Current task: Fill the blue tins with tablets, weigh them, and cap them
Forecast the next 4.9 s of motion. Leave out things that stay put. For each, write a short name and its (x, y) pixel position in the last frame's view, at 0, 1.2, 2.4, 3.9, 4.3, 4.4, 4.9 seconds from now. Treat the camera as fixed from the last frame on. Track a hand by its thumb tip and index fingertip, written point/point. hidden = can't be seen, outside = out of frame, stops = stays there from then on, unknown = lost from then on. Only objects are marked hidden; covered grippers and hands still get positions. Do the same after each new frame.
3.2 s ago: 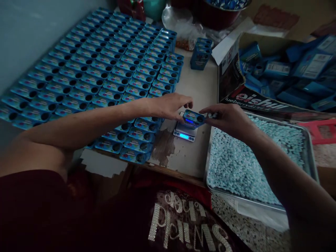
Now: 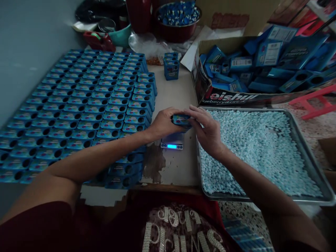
blue tin: (181, 121) (151, 73) (147, 71) stops
blue tin: (172, 71) (171, 73) (173, 130) stops
handful of pale blue tablets: hidden hidden hidden (226, 136) (208, 131) (202, 129) (185, 123)
left hand: (184, 128)/(186, 116) (153, 74)/(156, 70) (178, 160)/(179, 165) (153, 93)/(153, 87) (154, 92)/(155, 87) stops
right hand: (187, 118)/(182, 114) (175, 72)/(175, 70) unknown

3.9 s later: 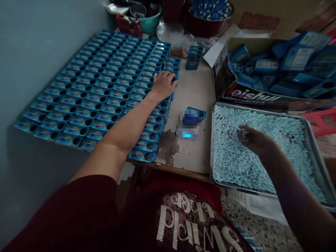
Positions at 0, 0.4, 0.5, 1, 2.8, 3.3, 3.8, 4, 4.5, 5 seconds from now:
blue tin: (193, 117) (193, 117) (193, 117) (193, 117) (193, 117) (193, 117) (188, 23) (180, 42) (176, 52) (175, 55)
blue tin: (193, 62) (193, 62) (193, 62) (193, 62) (193, 62) (193, 62) (193, 62) (193, 62) (193, 61) (191, 120)
handful of pale blue tablets: (242, 132) (228, 123) (223, 120) (209, 112) hidden hidden hidden hidden hidden hidden
left hand: (176, 81)/(177, 77) (178, 81)/(178, 76) (180, 81)/(179, 76) (180, 80)/(177, 76) (183, 83)/(181, 74) unknown
right hand: (240, 126)/(240, 127) (223, 117)/(223, 120) (217, 113)/(219, 116) (199, 106)/(202, 110) (198, 105)/(200, 109) (214, 117)/(215, 115) (206, 61)/(205, 52) (201, 58)/(200, 52) (197, 64)/(198, 64) (201, 117)/(201, 115)

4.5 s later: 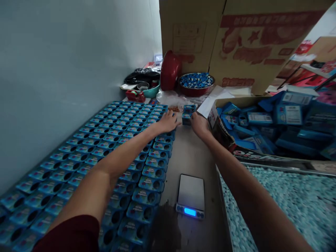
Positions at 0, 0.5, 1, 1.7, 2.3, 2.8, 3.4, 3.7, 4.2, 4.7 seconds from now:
blue tin: (188, 118) (193, 192) stops
left hand: (179, 124)/(177, 117) (179, 146)/(174, 130) (184, 146)/(173, 131) (178, 151)/(175, 134) (180, 151)/(175, 132) (181, 155)/(176, 131) (181, 153)/(176, 132) (179, 153)/(177, 132) stops
right hand: (192, 120)/(193, 119) (204, 190)/(203, 183) (249, 229)/(246, 222) (228, 207)/(235, 201) (209, 187)/(200, 186) (224, 178)/(221, 175) (259, 220)/(258, 216) (250, 219)/(254, 215) (211, 188)/(205, 188) unknown

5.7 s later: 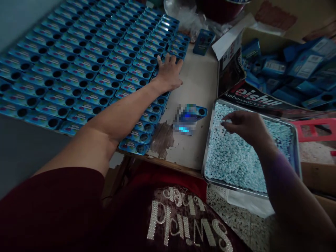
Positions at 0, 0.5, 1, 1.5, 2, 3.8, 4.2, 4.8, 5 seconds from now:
left hand: (185, 85)/(188, 60) (181, 83)/(185, 62) (183, 85)/(191, 61) (185, 84)/(190, 62) (188, 85)/(194, 61) (187, 85)/(193, 64) (189, 82)/(185, 61) (192, 84)/(190, 62) (193, 82)/(189, 61)
right hand: (219, 122)/(220, 122) (199, 112)/(200, 106) (223, 124)/(224, 126) (207, 114)/(206, 112) (222, 116)/(220, 113) (202, 111)/(204, 107) (218, 114)/(223, 114) (204, 109)/(204, 108) (203, 110)/(201, 110)

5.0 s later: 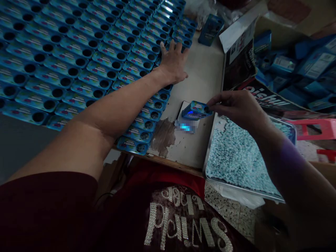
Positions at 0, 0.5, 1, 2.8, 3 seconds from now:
left hand: (199, 77)/(195, 52) (194, 79)/(201, 50) (196, 80)/(199, 54) unknown
right hand: (209, 108)/(207, 107) (214, 102)/(215, 104) (203, 115)/(207, 116) (232, 132)/(231, 130) (238, 136)/(236, 133)

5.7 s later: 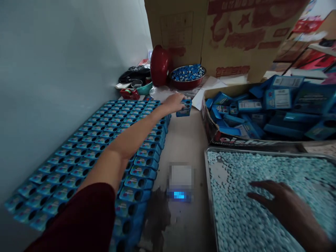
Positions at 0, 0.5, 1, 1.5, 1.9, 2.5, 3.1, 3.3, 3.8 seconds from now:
blue tin: (184, 108) (185, 181) stops
handful of pale blue tablets: hidden hidden (253, 191) (209, 182) (196, 166) (197, 175) hidden hidden hidden
left hand: (181, 107)/(184, 102) (180, 181)/(186, 170) (175, 150)/(175, 139) (180, 152)/(182, 146) (181, 157)/(183, 150) (180, 158)/(183, 146) (180, 157)/(183, 148) (180, 157)/(183, 149) (179, 159)/(183, 150)
right hand: (247, 191)/(246, 185) (239, 187)/(237, 184) (247, 191)/(251, 186) (202, 186)/(210, 178) (189, 172)/(190, 169) (195, 178)/(185, 177) (196, 170)/(191, 166) (195, 217)/(191, 220) (192, 245)/(191, 243)

